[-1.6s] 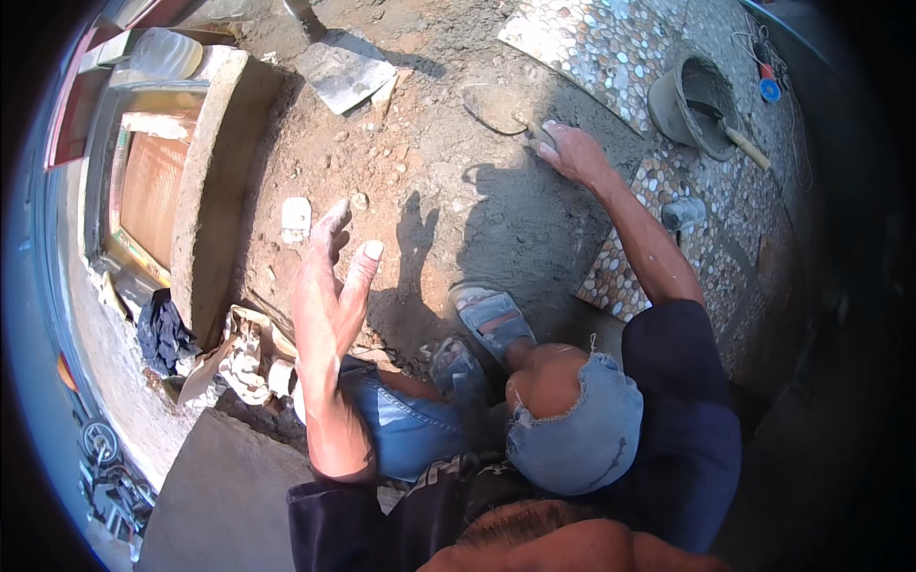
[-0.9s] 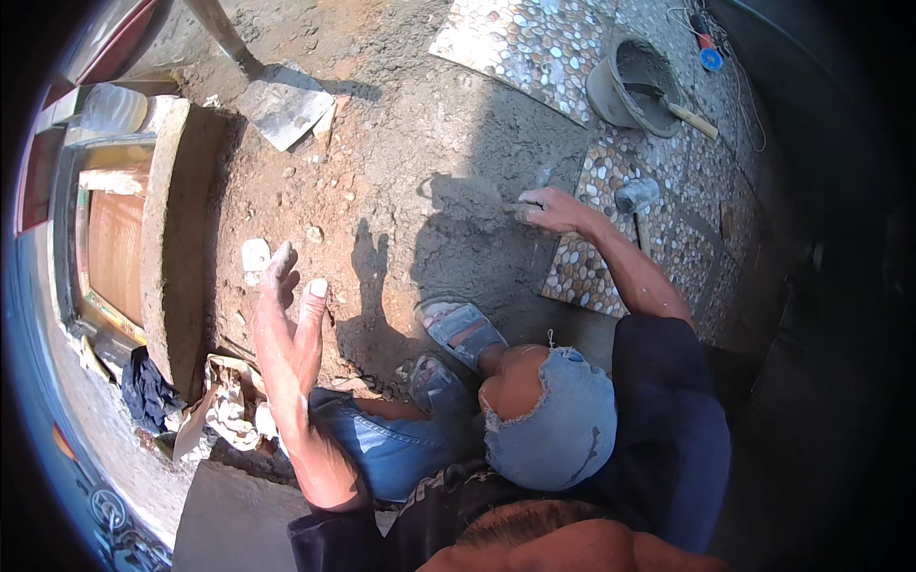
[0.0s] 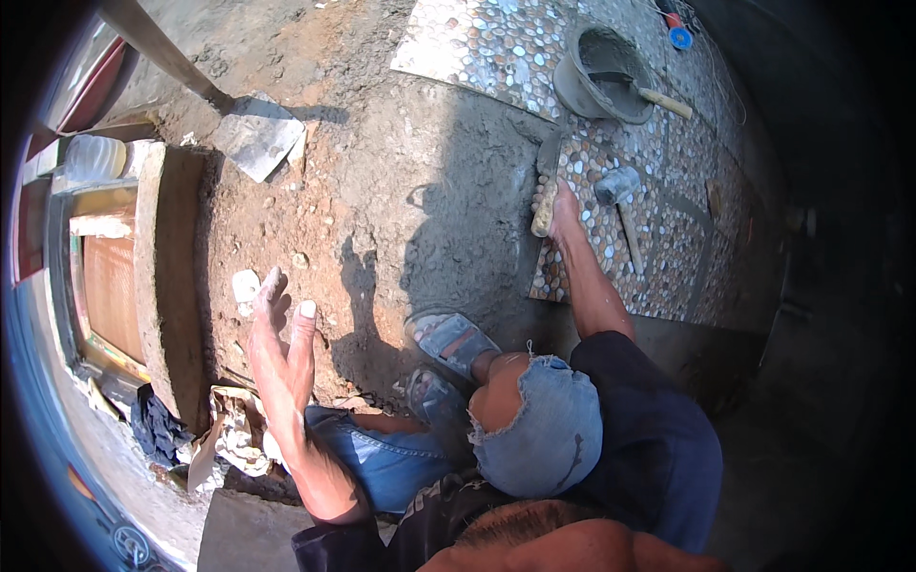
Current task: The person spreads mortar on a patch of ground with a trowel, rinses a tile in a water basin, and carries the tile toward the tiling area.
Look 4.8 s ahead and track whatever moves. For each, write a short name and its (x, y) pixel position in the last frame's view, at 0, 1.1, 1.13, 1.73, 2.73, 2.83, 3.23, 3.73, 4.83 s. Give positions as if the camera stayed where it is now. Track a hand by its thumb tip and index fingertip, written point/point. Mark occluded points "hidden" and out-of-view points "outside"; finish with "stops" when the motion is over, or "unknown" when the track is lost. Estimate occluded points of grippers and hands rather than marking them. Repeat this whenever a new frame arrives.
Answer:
mortar-covered trowel with wooden handle: (547, 172) (528, 141) (523, 134) (541, 168) (526, 151) (522, 149) (470, 133) (466, 134) (478, 200)
left hand: (303, 306)/(272, 277) (309, 305)/(276, 276) (310, 303)/(277, 274) (309, 303)/(277, 273) (359, 308)/(323, 274) (361, 311)/(324, 276) (379, 317)/(347, 281) (373, 321)/(342, 287) (365, 328)/(333, 293)
right hand: (557, 178)/(541, 180) (538, 157)/(544, 163) (535, 152)/(540, 159) (555, 172)/(544, 183) (524, 151)/(513, 162) (522, 151)/(509, 160) (482, 148)/(479, 152) (489, 163)/(497, 146) (497, 234)/(504, 215)

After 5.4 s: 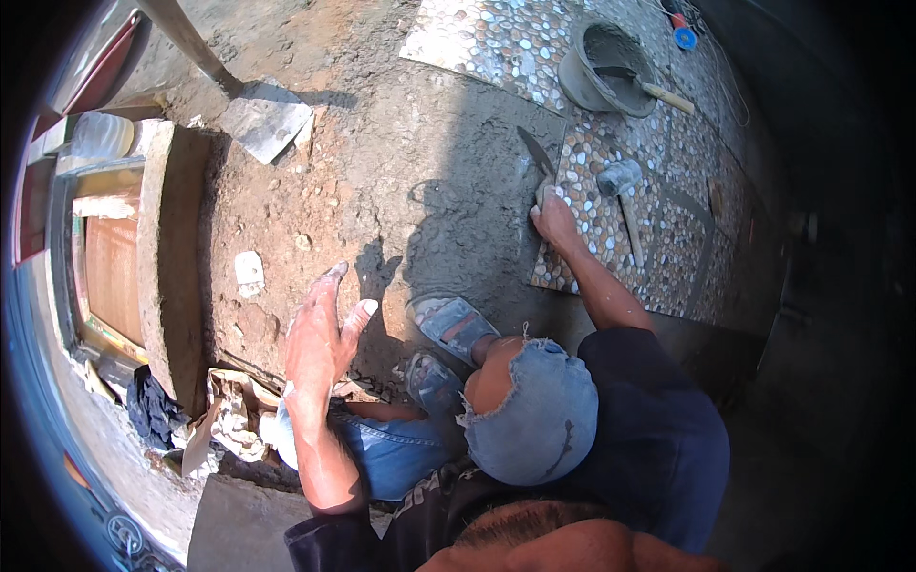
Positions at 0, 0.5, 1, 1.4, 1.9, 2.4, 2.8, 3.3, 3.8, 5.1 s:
mortar-covered trowel with wooden handle: (544, 164) (477, 175) (478, 237) (453, 162) (458, 212) (421, 197) (418, 247) (403, 206) (357, 221) (406, 285)
left hand: (367, 306)/(334, 269) (371, 304)/(338, 267) (353, 296)/(317, 261) (297, 276)/(261, 254) (298, 286)/(257, 259) (291, 282)/(257, 261) (304, 270)/(272, 246) (294, 273)/(261, 251) (278, 279)/(249, 260) (273, 300)/(245, 274)
right hand: (538, 210)/(547, 198) (509, 215)/(509, 195) (470, 279)/(486, 259) (461, 225)/(466, 207) (492, 219)/(491, 198) (444, 193)/(451, 212) (443, 248)/(454, 241) (434, 225)/(445, 210) (356, 210)/(380, 216) (446, 317)/(446, 301)

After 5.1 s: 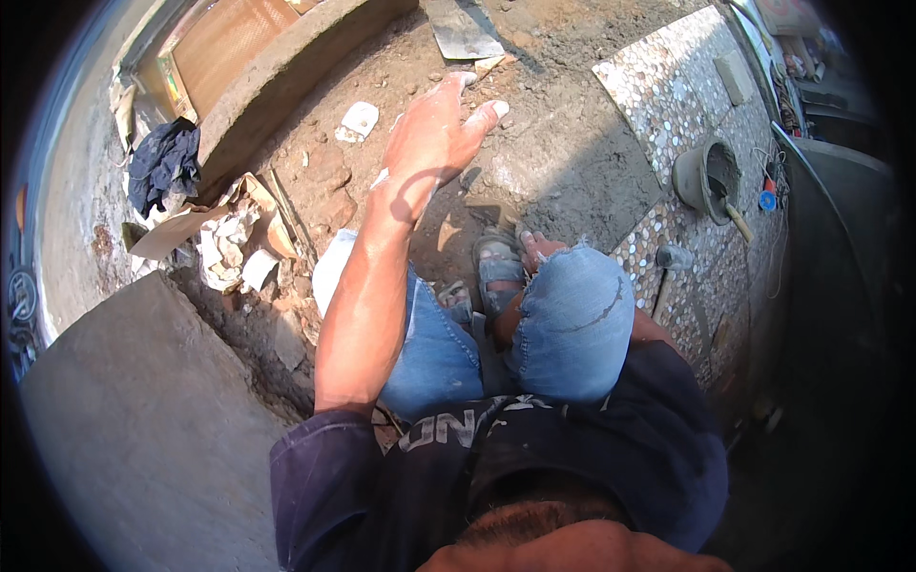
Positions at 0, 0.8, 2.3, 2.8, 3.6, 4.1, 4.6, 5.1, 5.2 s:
mortar-covered trowel with wooden handle: (499, 219) (554, 302) (566, 294) (574, 294) (595, 235) (610, 310) (634, 325) (547, 301) (544, 288)
left hand: (503, 109)/(466, 84) (457, 113)/(432, 92) (498, 114)/(472, 88) (498, 114)/(473, 89) (509, 220)/(481, 203) (523, 198)/(478, 184) (295, 219)/(304, 176) (223, 154)/(243, 117) (219, 161)/(234, 122)
right hand: (515, 263)/(520, 254) (552, 334)/(561, 326) (580, 314)/(567, 317) (577, 317)/(566, 318) (594, 271)/(603, 263) (609, 338)/(618, 329) (608, 336)/(620, 349) (521, 290)/(532, 314) (522, 277)/(532, 301)

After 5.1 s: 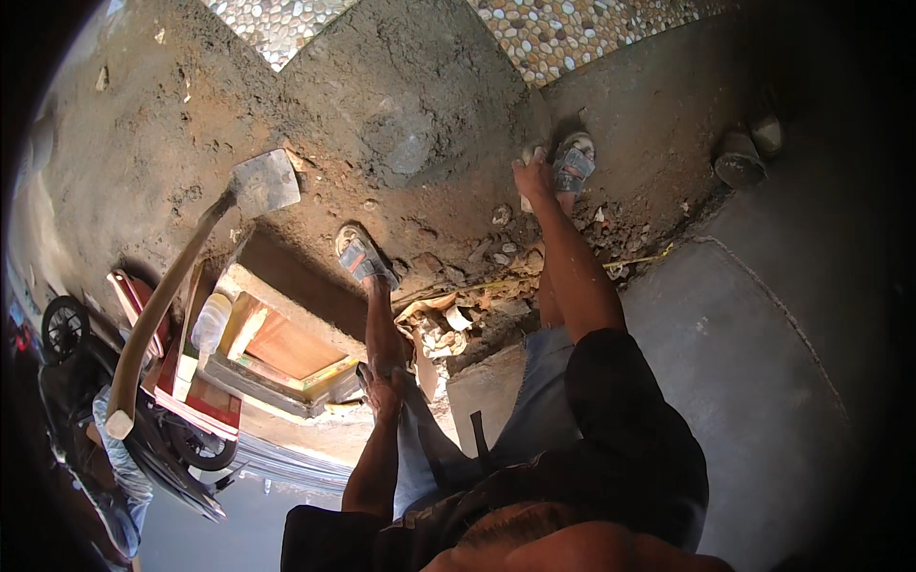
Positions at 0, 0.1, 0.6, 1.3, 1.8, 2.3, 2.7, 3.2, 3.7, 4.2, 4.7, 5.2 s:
mortar-covered trowel with wooden handle: (534, 132) (521, 124) (481, 127) (461, 147) (454, 126) (455, 123) (453, 121) (436, 100) (449, 123) (416, 139) (446, 115) (418, 143)
right hand: (517, 162)/(542, 147) (506, 150)/(531, 136) (471, 162)/(488, 142) (445, 185)/(461, 162) (470, 169)/(478, 148) (451, 172)/(464, 148) (466, 162)/(471, 140) (446, 135)/(451, 112) (449, 166)/(464, 143) (397, 181)/(414, 162) (457, 166)/(458, 139) (437, 181)/(442, 155)

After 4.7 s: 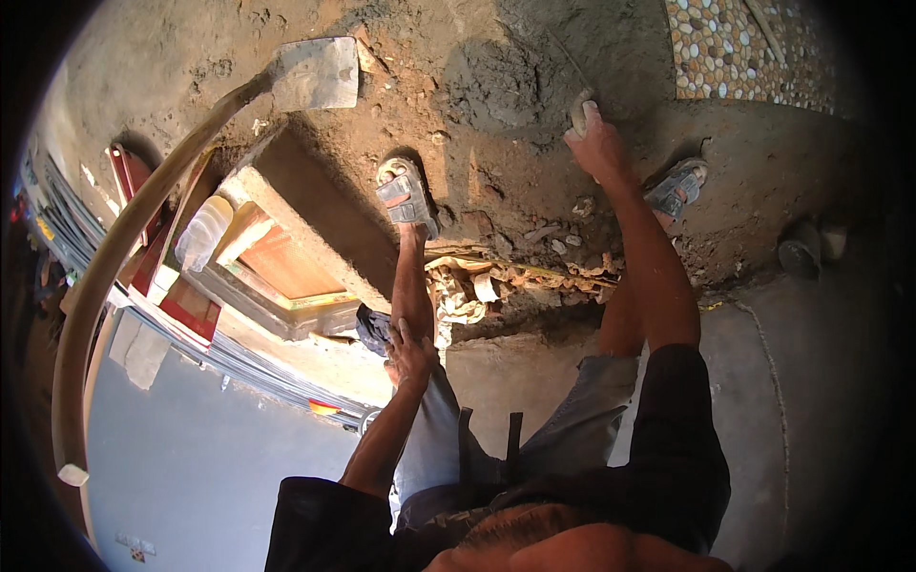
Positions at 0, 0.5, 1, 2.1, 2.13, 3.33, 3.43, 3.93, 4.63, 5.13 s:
mortar-covered trowel with wooden handle: (577, 77) (528, 93) (532, 97) (445, 70) (445, 76) (537, 109) (582, 102) (589, 101) (626, 109) (648, 72)
right hand: (567, 140)/(578, 109) (536, 146)/(551, 117) (570, 117)/(570, 93) (427, 108)/(449, 103) (431, 113)/(452, 109) (558, 155)/(569, 140) (593, 144)/(603, 133) (612, 137)/(595, 139) (627, 138)/(606, 139) (636, 98)/(646, 95)

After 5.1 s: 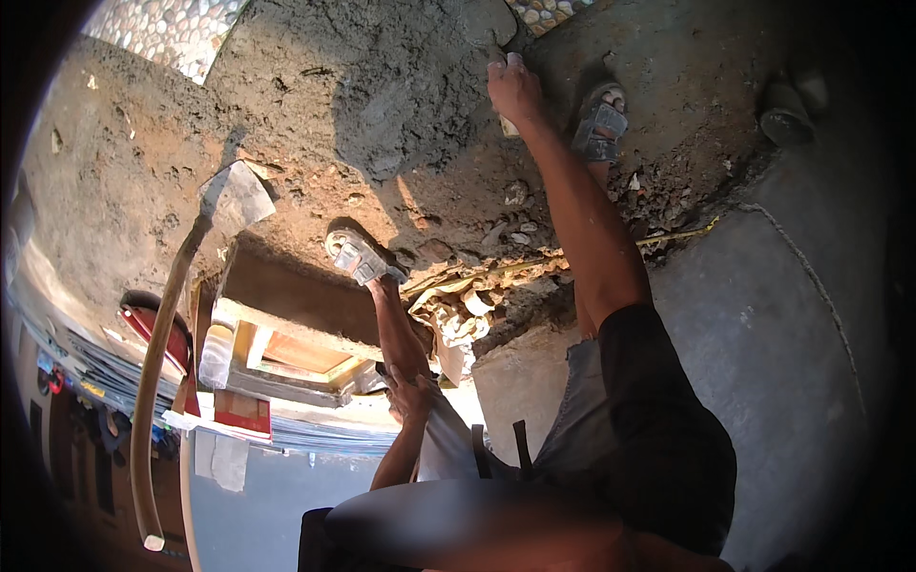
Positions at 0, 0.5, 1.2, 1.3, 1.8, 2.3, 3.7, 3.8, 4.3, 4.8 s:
mortar-covered trowel with wooden handle: (492, 31) (502, 80) (514, 93) (487, 90) (513, 95) (549, 103) (454, 89) (434, 97) (404, 124) (415, 139)
right hand: (492, 66)/(508, 53) (498, 112)/(487, 116) (518, 120)/(511, 116) (502, 121)/(495, 118) (518, 144)/(501, 138) (536, 137)/(540, 129) (473, 118)/(454, 124) (461, 124)/(445, 133) (435, 153)/(425, 152) (450, 162)/(456, 151)

